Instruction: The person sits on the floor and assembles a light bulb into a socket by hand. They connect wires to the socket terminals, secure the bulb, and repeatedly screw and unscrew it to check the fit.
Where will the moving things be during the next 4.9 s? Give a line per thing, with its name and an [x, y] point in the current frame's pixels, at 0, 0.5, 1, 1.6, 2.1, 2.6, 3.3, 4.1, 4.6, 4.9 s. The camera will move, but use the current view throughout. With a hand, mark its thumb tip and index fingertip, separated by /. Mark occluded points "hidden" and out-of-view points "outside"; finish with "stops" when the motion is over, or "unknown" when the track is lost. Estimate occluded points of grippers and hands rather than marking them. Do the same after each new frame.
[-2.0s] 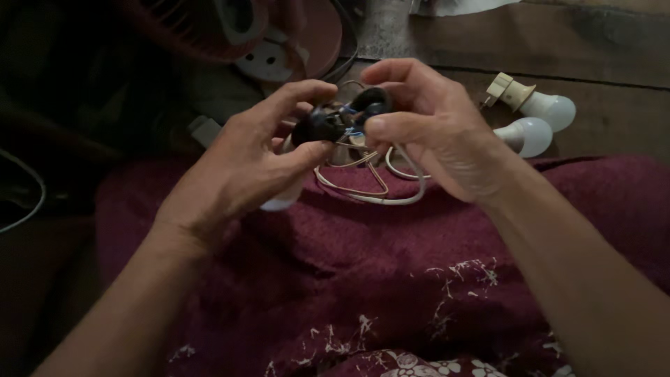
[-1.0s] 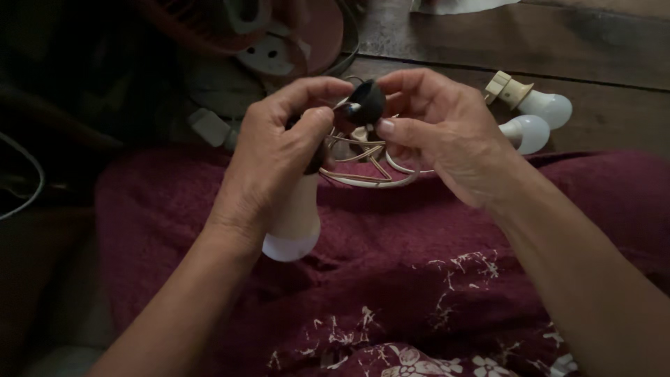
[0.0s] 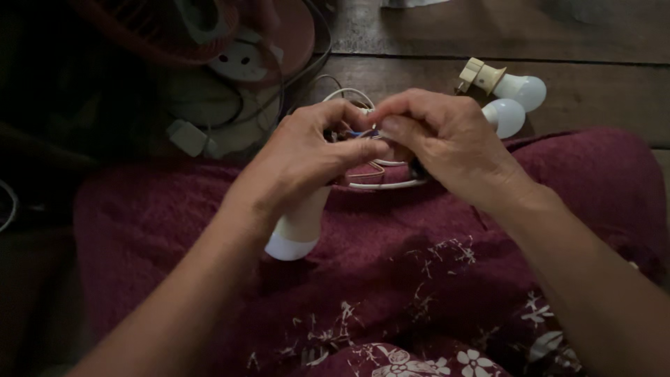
large white light bulb with black socket: [301, 213] [261, 208] [210, 196] [191, 189] [394, 106] [460, 84] [172, 164] [253, 162] [306, 155] [330, 159]
white electrical cable: [387, 185] [357, 194] [308, 181] [395, 174] [472, 168] [405, 180] [303, 199] [337, 201] [393, 221] [423, 218]
left hand: [379, 155]/[367, 135] [319, 166]/[303, 121] [263, 163]/[249, 110] [245, 194]/[191, 133] [416, 125]/[380, 16] [488, 113]/[467, 35] [234, 171]/[204, 108] [242, 111]/[255, 112] [332, 169]/[323, 123] [375, 164]/[364, 101]
right hand: [389, 128]/[376, 126] [338, 140]/[325, 133] [279, 136]/[273, 135] [253, 160]/[257, 157] [563, 44]/[555, 48] unknown

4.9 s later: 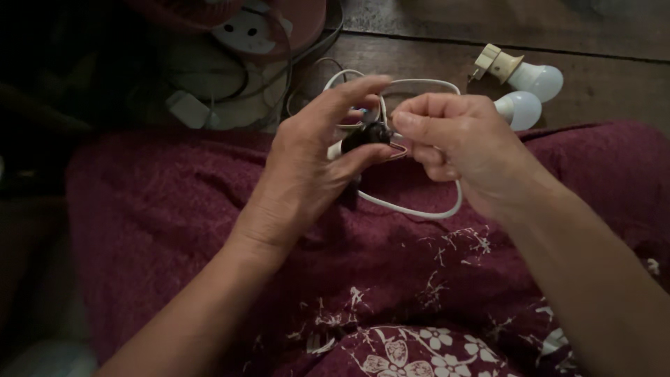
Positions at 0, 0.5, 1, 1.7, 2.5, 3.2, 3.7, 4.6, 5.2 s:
large white light bulb with black socket: [345, 149] [369, 151] [343, 182] [340, 178] [337, 179] [341, 183] [346, 183] [346, 177] [351, 184]
white electrical cable: [437, 216] [438, 213] [437, 217] [414, 187] [406, 182] [414, 185] [418, 184] [421, 185] [423, 189]
left hand: [393, 156]/[386, 89] [378, 117]/[376, 119] [379, 132]/[384, 97] [367, 115]/[368, 123] [365, 122]/[368, 132] [361, 115]/[360, 117] [365, 108]/[367, 109] [359, 109]/[366, 108] [367, 106]/[369, 114]
right hand: [401, 116]/[394, 126] [393, 125]/[390, 134] [395, 121]/[392, 131] [377, 124]/[376, 121] [373, 129]/[375, 127] [380, 120]/[374, 119] [382, 120]/[375, 110] [390, 110]/[388, 120] [386, 110]/[380, 111]

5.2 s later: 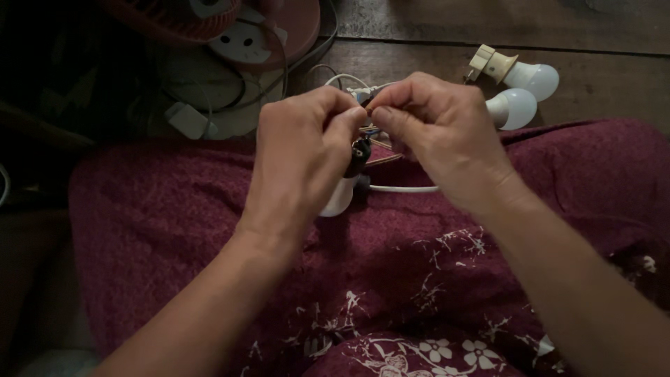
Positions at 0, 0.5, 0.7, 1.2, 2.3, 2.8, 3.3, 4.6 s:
large white light bulb with black socket: [343, 186] [347, 186] [346, 188] [348, 179] [346, 180] [343, 174] [339, 174] [336, 157]
white electrical cable: [415, 190] [422, 187] [417, 185] [428, 190] [445, 177] [442, 167] [433, 170] [427, 170]
left hand: [356, 109]/[359, 117] [378, 118]/[371, 107] [362, 112]/[359, 115] [369, 176]/[357, 124] [351, 149]/[378, 135] [355, 152]/[370, 120] [362, 157]/[357, 108] [369, 151]/[357, 96]
right hand: [375, 113]/[371, 114] [383, 104]/[376, 114] [376, 115]/[371, 117] [392, 100]/[389, 104] [419, 80]/[414, 81] [410, 91]/[414, 96] [396, 90]/[402, 94] [399, 90]/[406, 96]

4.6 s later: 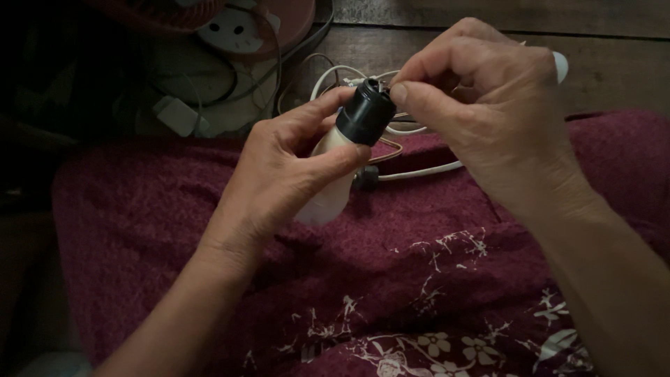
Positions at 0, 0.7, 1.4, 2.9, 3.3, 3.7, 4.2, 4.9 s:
large white light bulb with black socket: [335, 157] [322, 152] [296, 185] [294, 183] [295, 186] [295, 185] [294, 188] [281, 207]
white electrical cable: [431, 171] [423, 192] [396, 208] [393, 205] [390, 206] [386, 207] [383, 205] [375, 216]
left hand: [370, 151]/[357, 92] [353, 161]/[343, 104] [324, 126]/[328, 115] [307, 134]/[300, 125] [327, 128]/[307, 130] [317, 128]/[313, 129] [311, 131]/[318, 115] [315, 122]/[318, 113]
right hand: [401, 86]/[408, 92] [382, 105]/[386, 99] [343, 132]/[341, 126] [336, 137]/[331, 129] [337, 130]/[329, 124] [336, 133]/[329, 127] [336, 129]/[332, 132] [326, 136]/[324, 135]

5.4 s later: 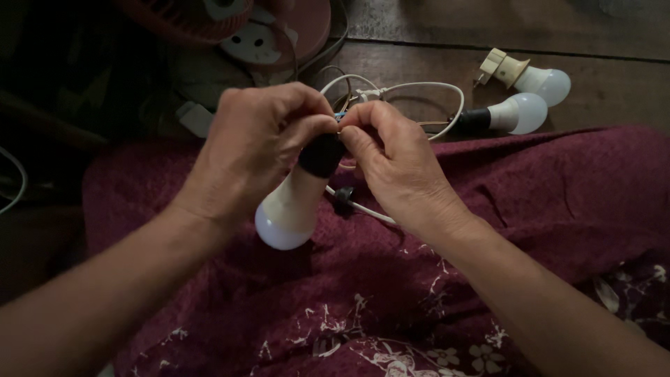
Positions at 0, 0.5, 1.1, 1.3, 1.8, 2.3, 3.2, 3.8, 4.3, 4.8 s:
large white light bulb with black socket: [297, 196] [318, 192] [314, 200] [314, 200] [311, 206] [307, 202] [300, 200] stops
white electrical cable: [380, 217] [382, 218] [403, 226] [409, 222] [413, 223] [415, 216] [391, 211] [400, 204] [410, 202] [413, 205]
left hand: [334, 123]/[333, 118] [332, 121]/[330, 112] [343, 139]/[348, 121] [343, 137]/[348, 122] [345, 147]/[345, 128] [346, 147]/[347, 133] [342, 143]/[341, 135] [336, 144]/[340, 133] [331, 128]/[334, 122] [332, 126]/[334, 123]
right hand: [343, 130]/[339, 135] [346, 124]/[344, 128] [350, 124]/[340, 139] [353, 126]/[340, 134] [353, 126]/[348, 148] [349, 131]/[344, 136] [354, 133]/[356, 129] [355, 119]/[364, 87] [360, 129]/[350, 121] [358, 126]/[347, 119]

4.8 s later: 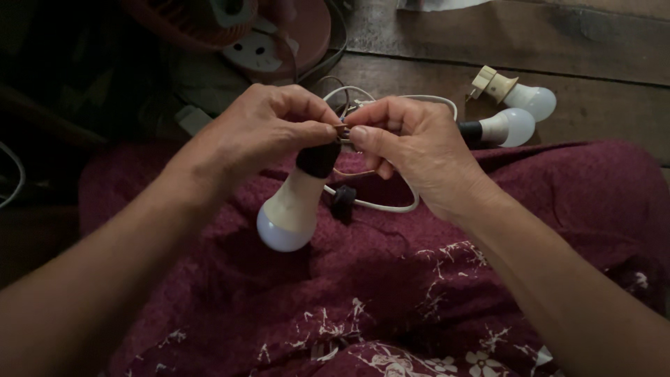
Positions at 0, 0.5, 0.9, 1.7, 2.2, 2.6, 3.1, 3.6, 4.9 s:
large white light bulb with black socket: [296, 200] [297, 200] [301, 193] [299, 197] [300, 197] [299, 197] [303, 196] [296, 119] [230, 101]
white electrical cable: [408, 207] [410, 208] [406, 211] [403, 213] [405, 210] [402, 211] [405, 206] [404, 163] [388, 164]
thin tan wire: [356, 174] [356, 174] [356, 174] [356, 174] [356, 174] [356, 174] [356, 174] [356, 174] [408, 75]
left hand: [332, 129]/[333, 126] [338, 134]/[337, 133] [328, 130]/[333, 108] [337, 129]/[337, 121] [343, 130]/[341, 127] [347, 146]/[336, 119] [339, 134]/[328, 108] [333, 143]/[321, 102] [251, 137]/[248, 80]
right hand: [357, 130]/[346, 123] [351, 132]/[346, 130] [358, 115]/[349, 120] [357, 118]/[349, 118] [357, 122]/[348, 120] [362, 113]/[350, 111] [362, 121]/[349, 111] [379, 116]/[371, 96] [443, 98]/[439, 100]

